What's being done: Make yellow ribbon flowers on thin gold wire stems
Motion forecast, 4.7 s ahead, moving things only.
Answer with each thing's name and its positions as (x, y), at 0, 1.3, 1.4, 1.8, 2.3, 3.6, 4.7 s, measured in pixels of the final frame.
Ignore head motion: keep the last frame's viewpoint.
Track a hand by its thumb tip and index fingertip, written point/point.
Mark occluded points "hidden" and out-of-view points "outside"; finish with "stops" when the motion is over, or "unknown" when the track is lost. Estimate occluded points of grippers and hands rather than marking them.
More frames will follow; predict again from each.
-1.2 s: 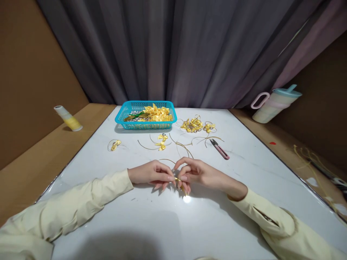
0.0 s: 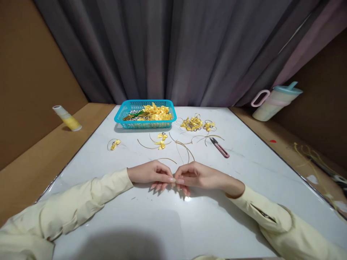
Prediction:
yellow ribbon bow: (174, 183) hidden hidden (172, 184) (175, 185) (183, 187) (193, 166)
left hand: (176, 181)/(171, 187) (176, 185)/(170, 191) (176, 185)/(170, 191) (177, 180)/(171, 193) (175, 185)/(171, 194) (177, 175)/(175, 183) (193, 159)/(186, 164)
right hand: (176, 182)/(177, 188) (177, 186)/(176, 191) (177, 185)/(176, 191) (177, 185)/(175, 191) (179, 188)/(174, 192) (181, 175)/(177, 180) (220, 191)/(215, 200)

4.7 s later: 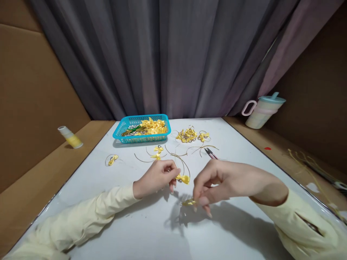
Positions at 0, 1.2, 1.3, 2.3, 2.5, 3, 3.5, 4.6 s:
yellow ribbon bow: (182, 178) (178, 175) (177, 175) (177, 191) (176, 196) (174, 191) (177, 175) (177, 172)
left hand: (182, 171)/(176, 177) (174, 168)/(169, 182) (174, 167)/(167, 182) (175, 204)/(169, 198) (174, 191)/(165, 197) (178, 172)/(170, 178) (179, 176)/(164, 193) (180, 175)/(176, 180)
right hand: (198, 202)/(197, 212) (186, 173)/(188, 182) (186, 173)/(187, 182) (189, 187)/(185, 192) (188, 193)/(185, 198) (187, 191)/(184, 197) (186, 175)/(188, 182) (186, 173)/(186, 181)

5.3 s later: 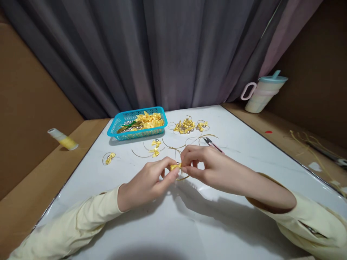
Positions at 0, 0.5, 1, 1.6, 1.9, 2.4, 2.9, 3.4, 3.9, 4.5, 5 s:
yellow ribbon bow: (176, 167) (176, 165) (185, 172) (186, 175) (184, 169) (183, 169) (185, 174) (184, 172) (184, 173) (181, 171) (167, 150)
left hand: (177, 170)/(177, 174) (176, 167)/(178, 172) (183, 174)/(183, 184) (184, 177)/(182, 186) (181, 171)/(181, 180) (182, 172)/(180, 181) (185, 176)/(187, 186) (187, 177)/(187, 184) (185, 176)/(182, 183) (181, 173)/(178, 182) (168, 151)/(167, 158)
right hand: (186, 168)/(185, 176) (186, 164)/(185, 170) (190, 176)/(178, 173) (186, 163)/(181, 166) (188, 153)/(190, 155) (182, 177)/(188, 178) (187, 181)/(194, 187) (186, 179)/(192, 184) (194, 188)/(179, 178) (191, 142)/(182, 139) (212, 123)/(197, 110)

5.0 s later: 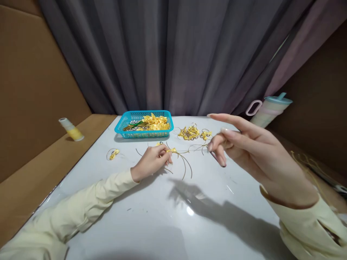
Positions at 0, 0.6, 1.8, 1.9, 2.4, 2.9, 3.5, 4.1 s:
yellow ribbon bow: (171, 151) (161, 134) (182, 150) (181, 150) (183, 154) (186, 162) (184, 168) (184, 169)
thin gold wire strand: (194, 149) (183, 152) (186, 182) (186, 182) (198, 177) (191, 179) (188, 186) (188, 189)
left hand: (172, 152)/(171, 159) (163, 135)/(163, 138) (177, 149)/(175, 161) (177, 150)/(176, 161) (178, 154)/(177, 166) (183, 162)/(182, 172) (185, 167)/(184, 177) (186, 169)/(184, 179)
right hand: (224, 130)/(210, 116) (211, 152)/(204, 158) (197, 166)/(191, 176) (197, 165)/(191, 177) (210, 155)/(208, 166) (202, 158)/(189, 151) (195, 173)/(182, 166) (197, 172)/(185, 168)

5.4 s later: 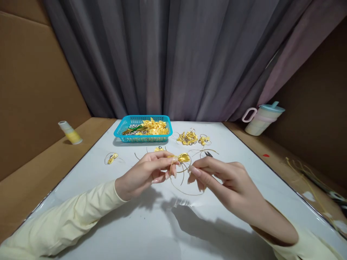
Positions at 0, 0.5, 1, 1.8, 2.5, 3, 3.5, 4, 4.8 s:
yellow ribbon bow: (182, 158) (182, 158) (182, 159) (182, 159) (182, 159) (182, 159) (182, 159) (182, 159) (183, 171)
thin gold wire strand: (184, 192) (183, 192) (182, 193) (182, 194) (177, 195) (176, 195) (176, 194) (177, 195) (189, 194)
left hand: (178, 158)/(176, 168) (177, 159)/(175, 167) (176, 159)/(172, 168) (177, 159)/(173, 167) (176, 160)/(173, 168) (175, 160)/(171, 166) (175, 160)/(171, 166) (176, 161)/(172, 169) (177, 171)/(177, 178)
right hand: (194, 167)/(192, 180) (192, 168)/(191, 178) (193, 167)/(189, 179) (192, 168)/(190, 180) (192, 168)/(188, 176) (191, 167)/(188, 175) (192, 167)/(189, 174) (189, 166)/(187, 175) (191, 174)/(195, 191)

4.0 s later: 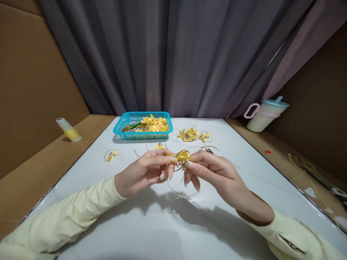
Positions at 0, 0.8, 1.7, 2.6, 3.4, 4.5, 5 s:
yellow ribbon bow: (182, 156) (183, 169) (180, 163) (181, 163) (178, 158) (175, 167) (174, 165)
thin gold wire strand: (177, 194) (189, 192) (185, 191) hidden hidden (207, 165) (245, 165)
left hand: (176, 158)/(172, 166) (177, 168)/(177, 176) (174, 165)/(174, 170) (180, 164)/(178, 173) (177, 163)/(177, 164) (174, 168)/(174, 173) (172, 166)/(173, 172)
right hand: (190, 164)/(188, 173) (192, 172)/(195, 189) (185, 168)/(188, 178) (182, 169)/(183, 178) (187, 166)/(186, 164) (230, 171)/(247, 181) unknown

